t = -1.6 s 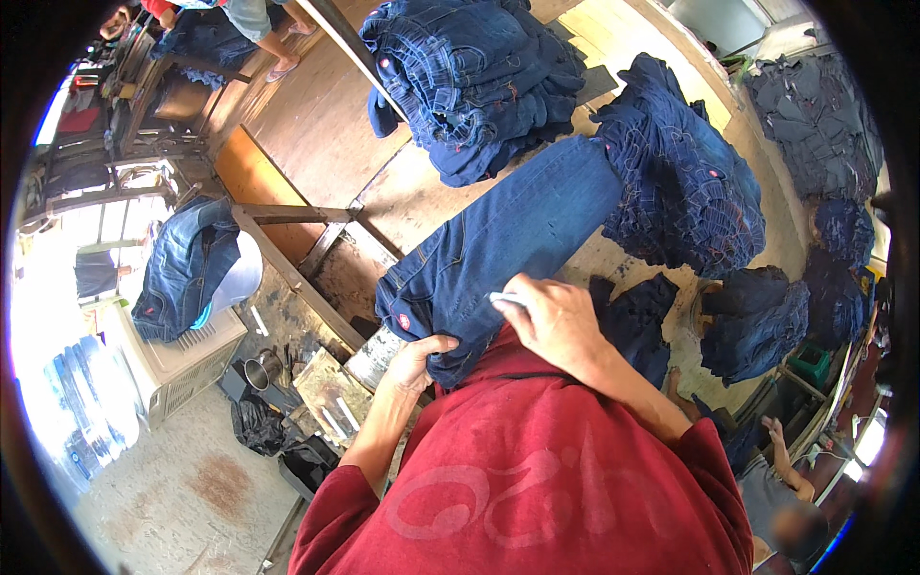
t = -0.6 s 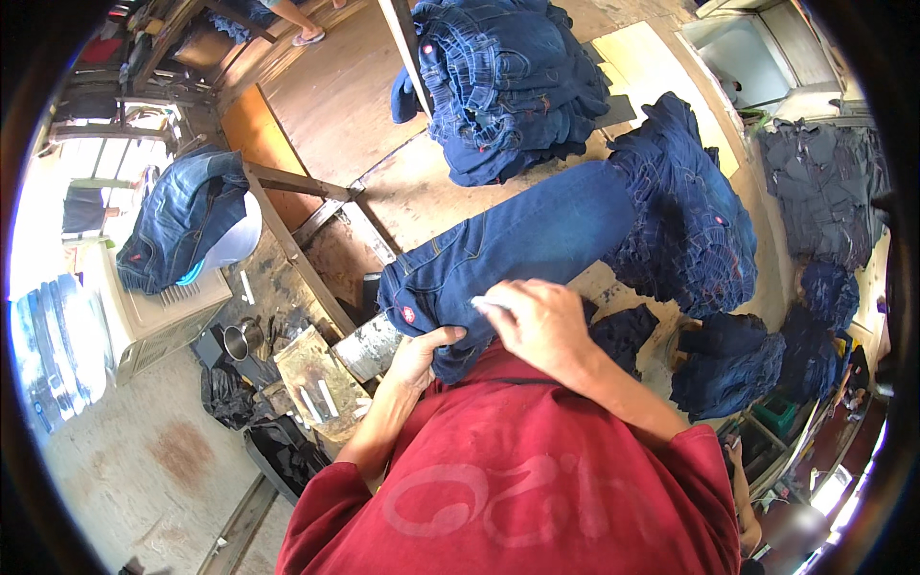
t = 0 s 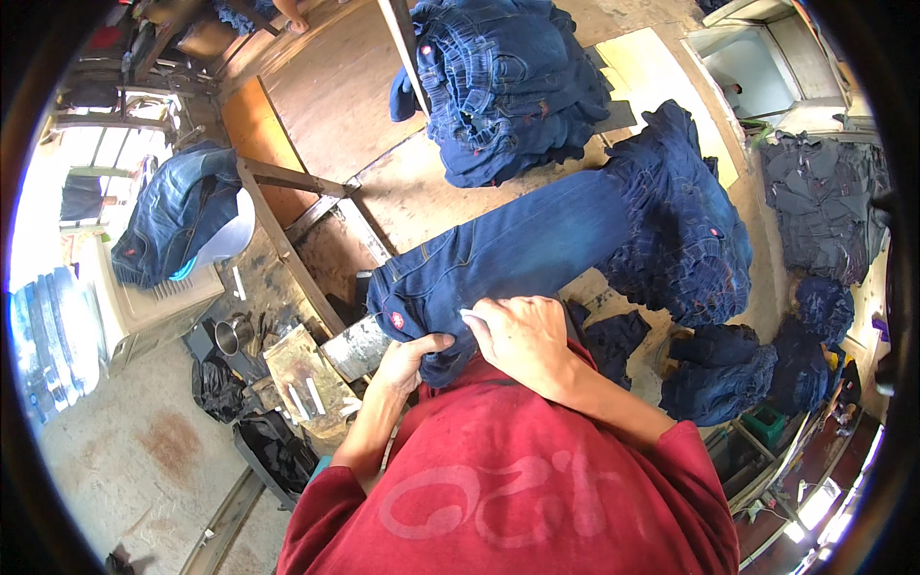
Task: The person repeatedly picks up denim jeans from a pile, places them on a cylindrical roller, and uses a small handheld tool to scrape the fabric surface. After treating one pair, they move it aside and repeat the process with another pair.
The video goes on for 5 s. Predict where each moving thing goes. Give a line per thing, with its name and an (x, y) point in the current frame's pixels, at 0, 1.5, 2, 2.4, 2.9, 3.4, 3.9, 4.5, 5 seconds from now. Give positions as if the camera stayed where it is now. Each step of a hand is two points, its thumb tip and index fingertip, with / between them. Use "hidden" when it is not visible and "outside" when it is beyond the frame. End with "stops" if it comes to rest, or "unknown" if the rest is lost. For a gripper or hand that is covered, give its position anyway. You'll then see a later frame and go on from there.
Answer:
blue denim jeans: (496, 262) (525, 247) (528, 241) (528, 235) (521, 241) (515, 241) (512, 246) (515, 242) (510, 237)
small handheld scraping tool: (470, 315) (583, 220) (586, 217) (566, 261) (567, 246) (568, 261) (571, 255) (576, 256) (580, 253)
left hand: (448, 342)/(447, 310) (505, 290)/(496, 286) (534, 272)/(527, 265) (520, 275)/(515, 264) (478, 289)/(458, 288) (558, 278)/(557, 257) (536, 271)/(541, 280) (544, 267)/(548, 276) (544, 286)/(533, 252)
right hand: (471, 312)/(485, 315) (586, 217)/(577, 230) (590, 213)/(579, 223) (549, 274)/(554, 267) (550, 255)/(553, 259) (560, 267)/(560, 265) (560, 256)/(572, 269) (566, 257)/(574, 263) (576, 258)/(583, 259)

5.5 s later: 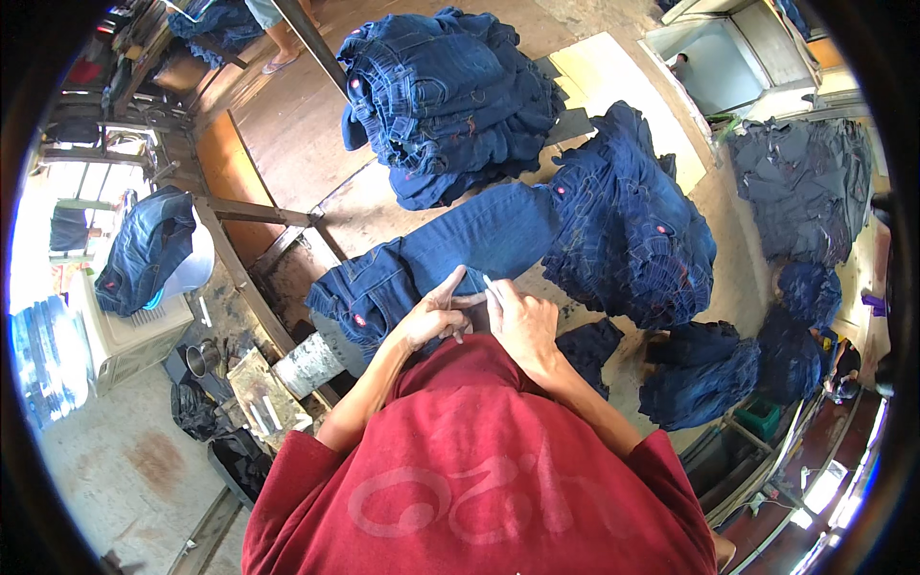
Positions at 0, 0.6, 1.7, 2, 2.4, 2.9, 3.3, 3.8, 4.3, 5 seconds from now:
blue denim jeans: (434, 256) (441, 267) (523, 186) (499, 197) (459, 232) (438, 276) (416, 278) (422, 271) stops
small handheld scraping tool: (490, 286) (558, 248) (526, 251) (517, 251) (435, 303) (440, 307) (445, 284) (408, 277) (425, 296) (421, 287)
left hand: (459, 322)/(458, 264) (366, 343)/(331, 342) (481, 191)/(497, 182) (431, 236)/(449, 222) (369, 236)/(388, 224) (381, 388)/(378, 373) (404, 238)/(364, 213) (431, 213)/(407, 232) (428, 210)/(410, 230) (426, 207)/(412, 227)
right hand: (487, 301)/(494, 298) (551, 235)/(556, 248) (519, 259)/(539, 256) (526, 260)/(532, 252) (439, 322)/(438, 303) (440, 313)/(446, 305) (449, 292)/(446, 279) (412, 285)/(407, 275) (426, 303)/(421, 294) (425, 294)/(419, 288)

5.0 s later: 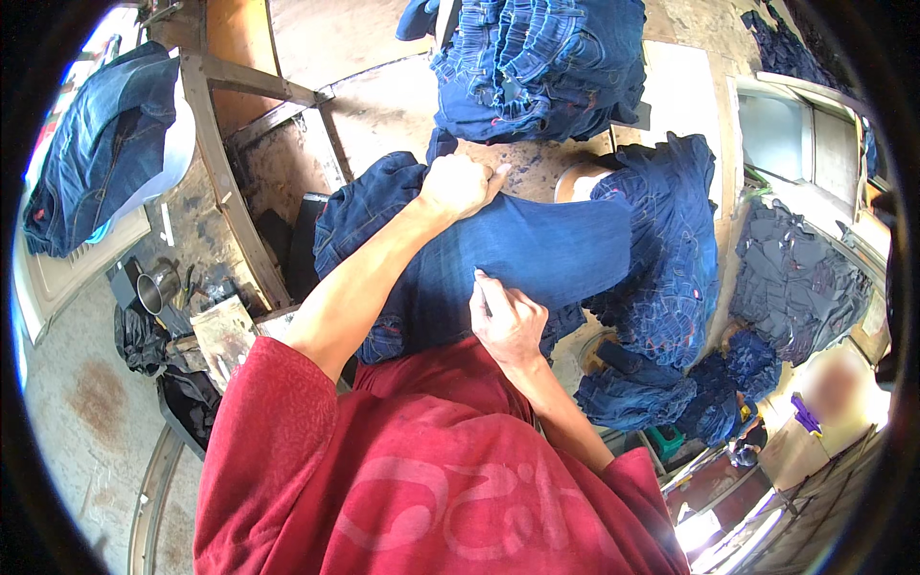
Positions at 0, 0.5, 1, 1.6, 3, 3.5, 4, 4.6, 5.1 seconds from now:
blue denim jeans: (482, 249) (481, 251) (482, 252) (484, 264) (475, 254) (475, 249) (471, 248) (476, 248) (460, 243)
small handheld scraping tool: (482, 279) (484, 283) (490, 296) (527, 293) (537, 300) (535, 304) (535, 310) (524, 323) (611, 271)
left hand: (510, 174)/(478, 186) (509, 175)/(475, 186) (508, 172)/(475, 185) (482, 219)/(462, 208) (480, 303)/(482, 306) (498, 311)/(495, 313) (489, 321)/(491, 309) (466, 362)/(476, 289) (341, 263)/(313, 270)
right hand: (482, 289)/(480, 280) (486, 295)/(483, 287) (489, 297)/(488, 294) (507, 288)/(523, 277) (514, 297)/(522, 290) (515, 304)/(520, 296) (515, 305)/(520, 302) (522, 325)/(534, 327) (622, 237)/(609, 243)

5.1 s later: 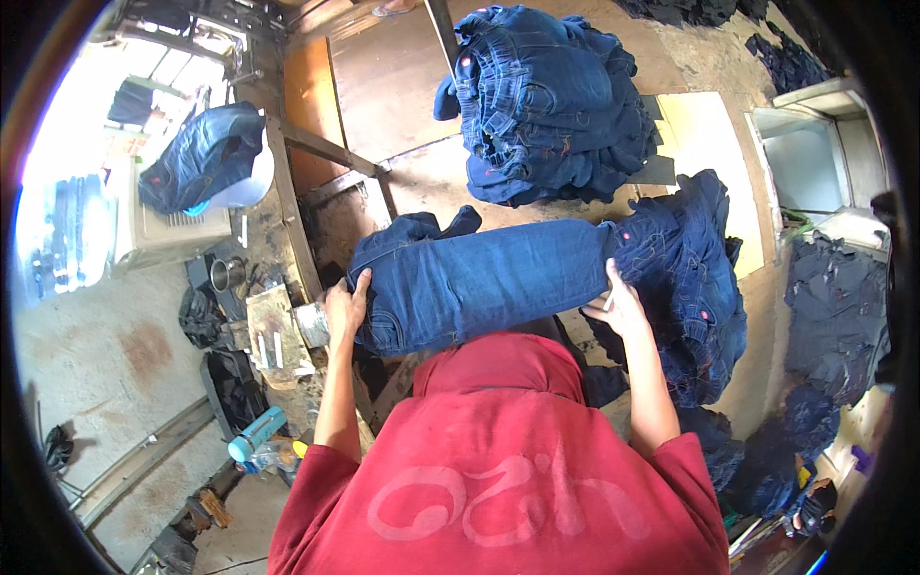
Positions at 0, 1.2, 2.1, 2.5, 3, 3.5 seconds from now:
blue denim jeans: (474, 280) (629, 52) (549, 87) stops
small handheld scraping tool: (609, 299) (835, 248) (693, 297) (597, 325) (592, 326) (588, 296)
blue denim jeans: (687, 287) (687, 287) (689, 265) (582, 257) (495, 287) (470, 280)
left hand: (365, 274)/(347, 282) (534, 17)/(535, 12) (667, 219)/(690, 247) (463, 244)/(488, 240) (410, 256)/(412, 258) (397, 245)/(366, 231)
right hand: (612, 262)/(609, 275) (820, 249)/(817, 239) (670, 297)/(694, 294) (574, 320)/(583, 319) (577, 324)/(576, 334) (608, 262)/(577, 272)

